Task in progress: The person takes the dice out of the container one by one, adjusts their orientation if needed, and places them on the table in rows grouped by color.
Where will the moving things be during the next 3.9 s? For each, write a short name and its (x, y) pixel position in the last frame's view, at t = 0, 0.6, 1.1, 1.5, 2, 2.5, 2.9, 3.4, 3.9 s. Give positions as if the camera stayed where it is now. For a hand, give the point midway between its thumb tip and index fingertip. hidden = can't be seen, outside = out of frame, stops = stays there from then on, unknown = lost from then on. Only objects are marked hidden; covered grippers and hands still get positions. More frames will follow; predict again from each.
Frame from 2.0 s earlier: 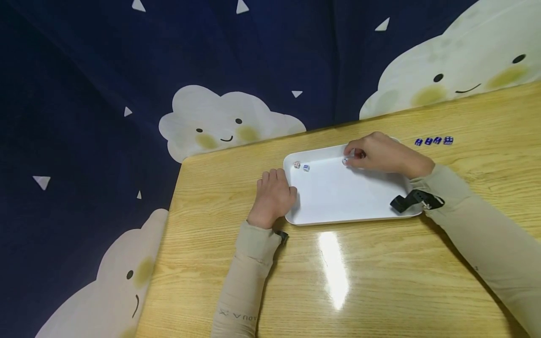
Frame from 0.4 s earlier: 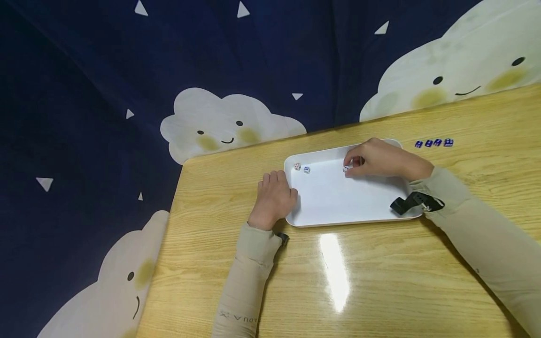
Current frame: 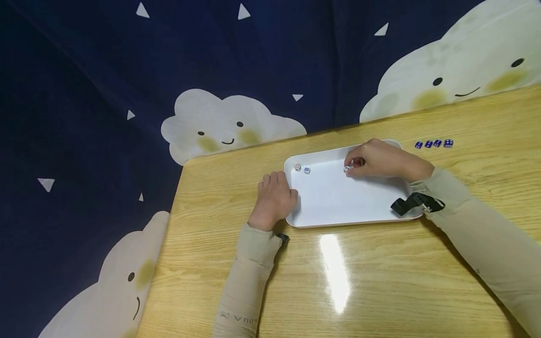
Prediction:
white die: (347, 169) (347, 164) (355, 161) (363, 155) (374, 152) (393, 153) (399, 153) (411, 148) (420, 145)
right hand: (349, 173) (349, 169) (359, 162) (365, 158) (378, 156) (397, 158) (403, 156) (414, 151) (422, 148)

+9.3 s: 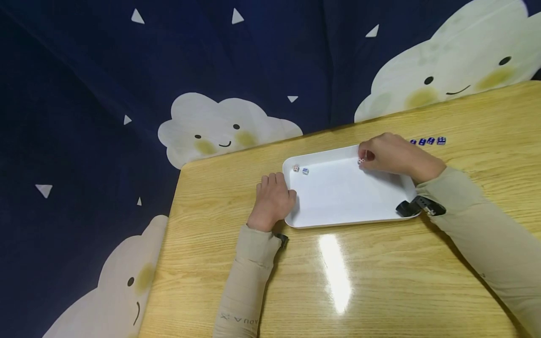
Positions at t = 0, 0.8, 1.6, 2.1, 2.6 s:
white die with red pips: (361, 161) (361, 159) (361, 154) (364, 153) (379, 152)
right hand: (363, 165) (362, 164) (361, 157) (365, 157) (381, 157)

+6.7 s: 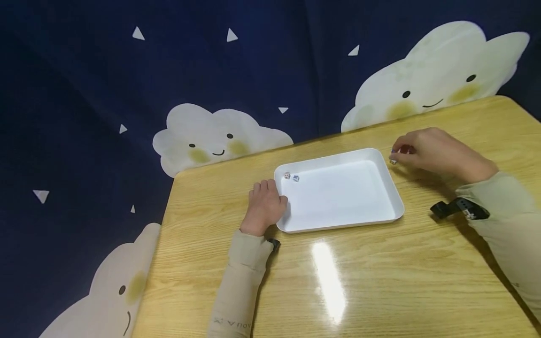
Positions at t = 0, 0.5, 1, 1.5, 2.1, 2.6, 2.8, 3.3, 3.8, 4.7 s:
right hand: (393, 157) (374, 153) (345, 159) (324, 166) (311, 170) (303, 171) (297, 173) (294, 175) (296, 177) (298, 181)

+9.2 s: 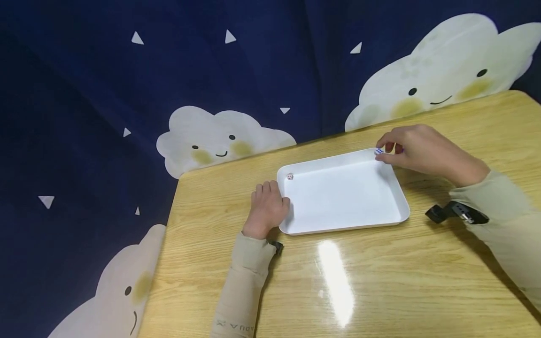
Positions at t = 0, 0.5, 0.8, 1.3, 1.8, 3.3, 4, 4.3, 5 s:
white die with blue pips: (379, 151) (386, 150) (390, 150) (398, 148) (403, 149) (415, 153) (414, 155) hidden hidden
right hand: (379, 156) (387, 154) (391, 153) (397, 152) (403, 151) (417, 155) (416, 155) (413, 152) (372, 149)

